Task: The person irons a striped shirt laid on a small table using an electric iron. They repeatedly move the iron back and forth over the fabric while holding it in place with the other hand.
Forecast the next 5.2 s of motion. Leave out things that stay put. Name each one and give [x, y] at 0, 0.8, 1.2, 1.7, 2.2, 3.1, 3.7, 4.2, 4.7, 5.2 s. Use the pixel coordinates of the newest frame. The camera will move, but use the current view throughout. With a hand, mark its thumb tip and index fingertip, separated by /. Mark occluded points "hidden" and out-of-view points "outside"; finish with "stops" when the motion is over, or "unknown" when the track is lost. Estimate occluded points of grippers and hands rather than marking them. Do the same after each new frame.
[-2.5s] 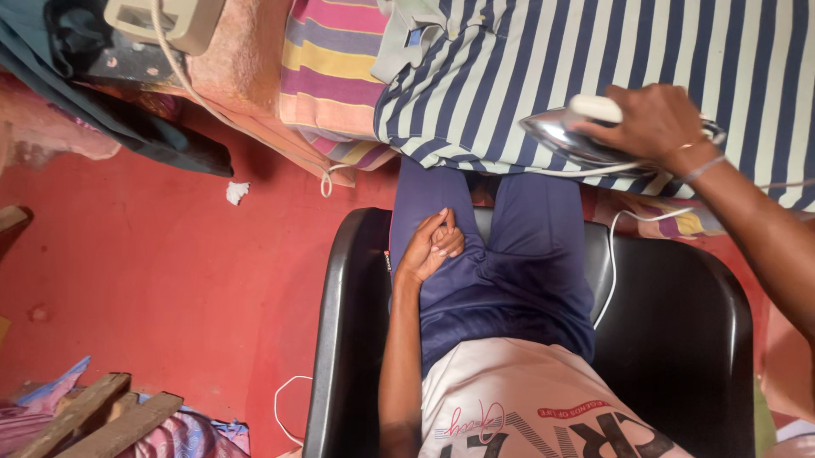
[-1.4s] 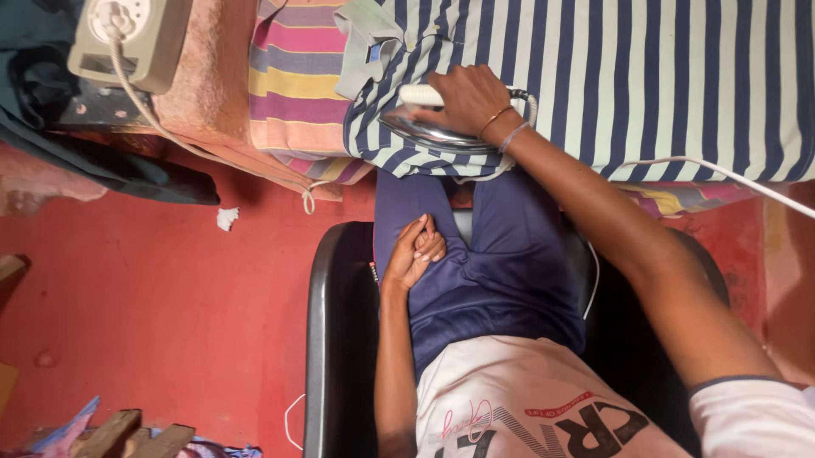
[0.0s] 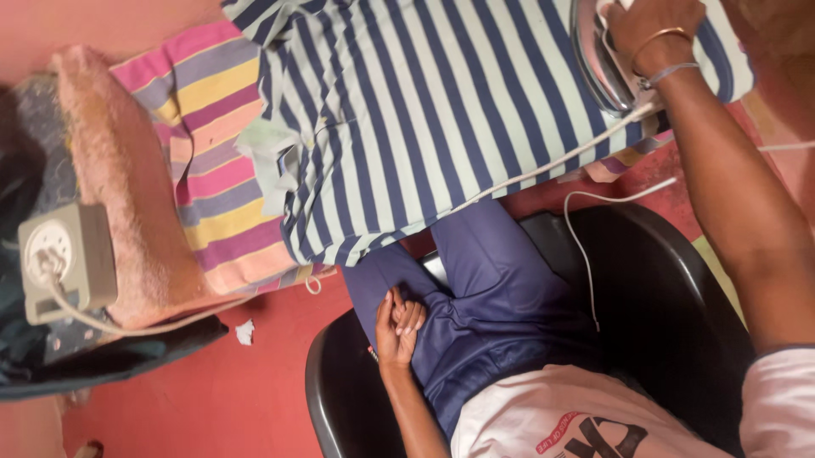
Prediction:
electric iron with white handle: [611, 48] [591, 76] [579, 94] [449, 205] [388, 212] [379, 192] [372, 185] [414, 201] [343, 198] [393, 213]
left hand: [387, 292]/[397, 310] [385, 294]/[396, 310] [385, 292]/[395, 308] [385, 294]/[396, 309] [388, 293]/[399, 309] [383, 301]/[392, 318] [386, 295]/[396, 310] [382, 294]/[392, 310] [379, 282]/[388, 295] [380, 280]/[390, 295]

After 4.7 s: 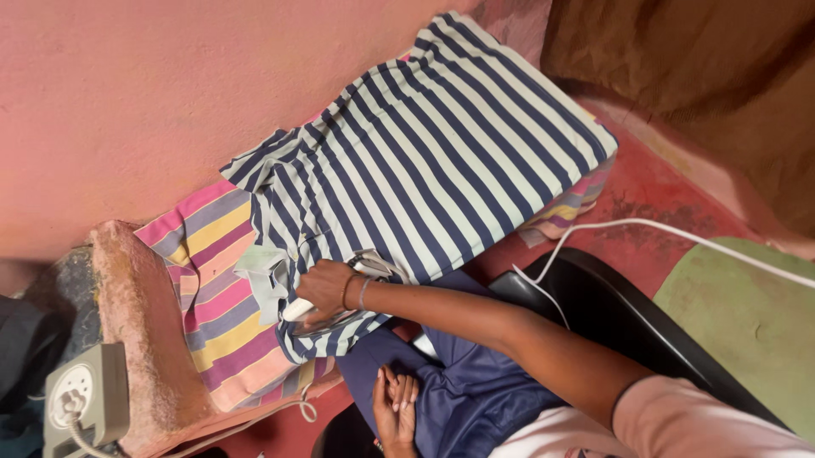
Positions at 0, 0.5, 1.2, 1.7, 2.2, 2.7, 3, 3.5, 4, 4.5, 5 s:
electric iron with white handle: [331, 300] [375, 302] [343, 335] [348, 334] [377, 310] [325, 322] [377, 294] [461, 211] [458, 235] [383, 289] [471, 220]
left hand: [378, 372]/[389, 383] [379, 369]/[390, 382] [375, 382]/[388, 397] [380, 385]/[394, 400] [381, 386]/[395, 402] [381, 387]/[395, 405] [381, 388]/[395, 405] [380, 391]/[394, 408] [384, 392]/[397, 409] stops
right hand: [309, 326]/[320, 298] [355, 333]/[361, 298] [322, 366]/[331, 327] [325, 367]/[336, 327] [353, 336]/[368, 297] [296, 348]/[320, 312] [345, 313]/[363, 276] [440, 224]/[450, 195] [445, 252]/[453, 222] [362, 315]/[370, 277] [454, 234]/[466, 204]

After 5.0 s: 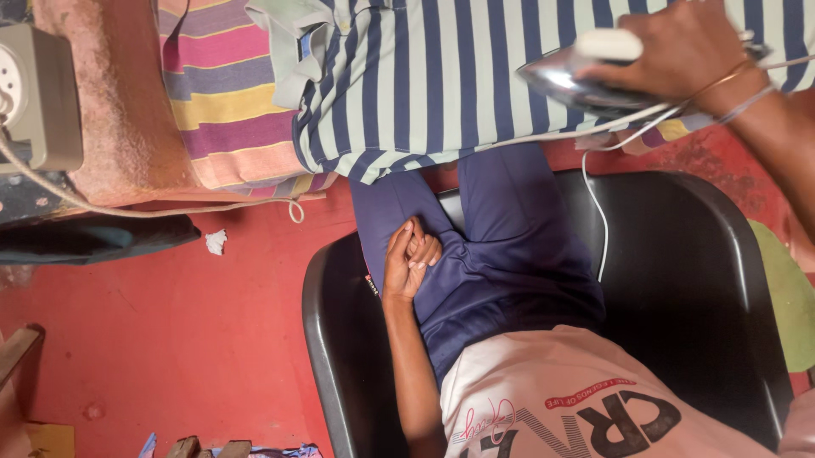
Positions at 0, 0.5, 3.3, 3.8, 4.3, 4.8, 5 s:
electric iron with white handle: [621, 70] [616, 92] hidden hidden hidden [573, 109] [482, 131]
right hand: [590, 78]/[627, 45] [574, 101]/[604, 66] unknown

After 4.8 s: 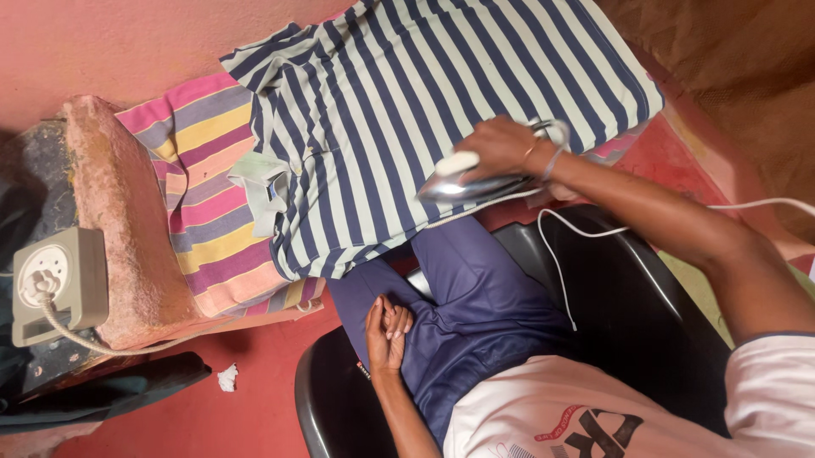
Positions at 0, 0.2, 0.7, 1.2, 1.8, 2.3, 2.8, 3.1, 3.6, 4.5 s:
electric iron with white handle: [481, 174] [418, 211] [362, 224] [442, 192] [344, 240] [363, 245] [434, 186] [415, 194] [354, 215] [407, 205]
left hand: [377, 298]/[389, 314] [376, 299]/[388, 314] [372, 296]/[384, 312] [372, 297]/[385, 313] [376, 296]/[388, 311] [378, 296]/[391, 311] [367, 306]/[381, 321] [371, 306]/[384, 322] [375, 303]/[387, 320] [365, 311]/[379, 328]
right hand: [462, 184]/[459, 157] [396, 225]/[395, 193] [348, 245]/[352, 211] [420, 205]/[436, 175] [329, 259]/[334, 228] [350, 263]/[356, 235] [412, 191]/[425, 164] [395, 206]/[405, 176] [334, 231]/[340, 201] [386, 214]/[400, 183]

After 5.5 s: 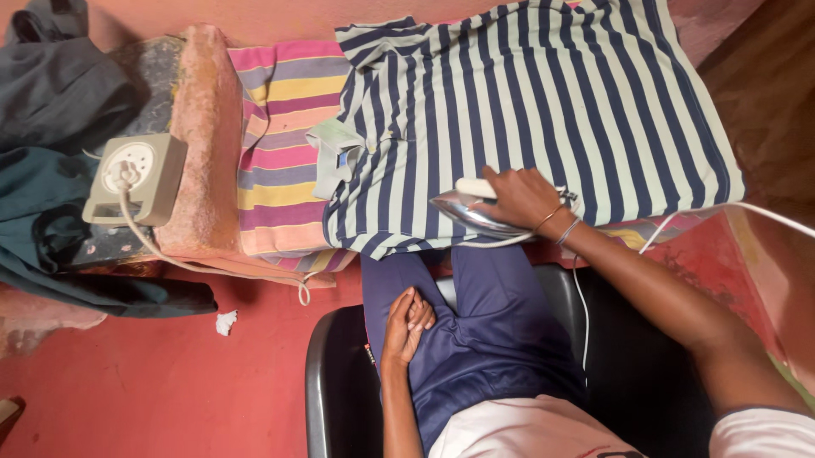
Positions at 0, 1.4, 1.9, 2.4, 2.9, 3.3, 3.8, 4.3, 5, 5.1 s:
electric iron with white handle: [490, 206] [648, 161] [657, 151] [666, 142] [592, 195] [485, 218] [396, 232] [473, 225] [671, 167] [670, 146]
right hand: [471, 205]/[492, 175] [642, 143]/[680, 137] unknown

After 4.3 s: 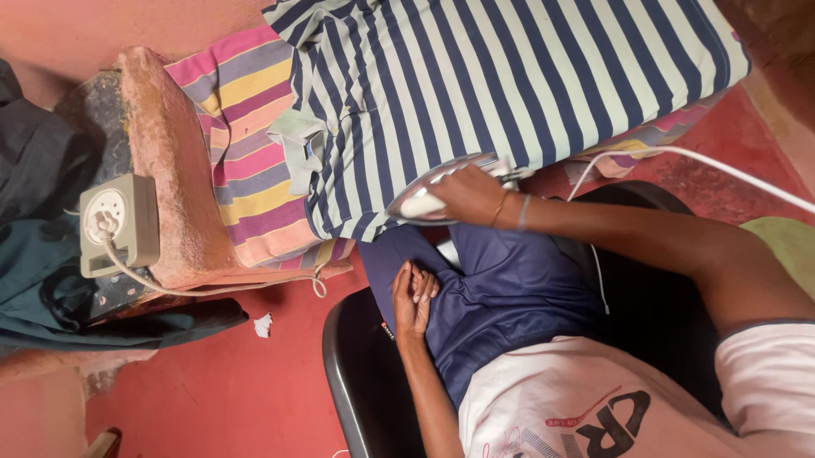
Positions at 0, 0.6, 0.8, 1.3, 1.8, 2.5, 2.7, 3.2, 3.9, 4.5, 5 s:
electric iron with white handle: [446, 193] [646, 67] [642, 41] [634, 52] [628, 33] [533, 130] [498, 150] [398, 181] [454, 172] [530, 151] [444, 190]
right hand: [425, 218]/[427, 186] [633, 50]/[670, 35] [630, 19]/[663, 9] [624, 24]/[653, 18] [612, 5]/[635, 9] [513, 125]/[529, 113] [474, 149]/[491, 134] [374, 188]/[384, 172] [428, 181]/[443, 154] [508, 169]/[526, 133] [428, 223]/[436, 193]

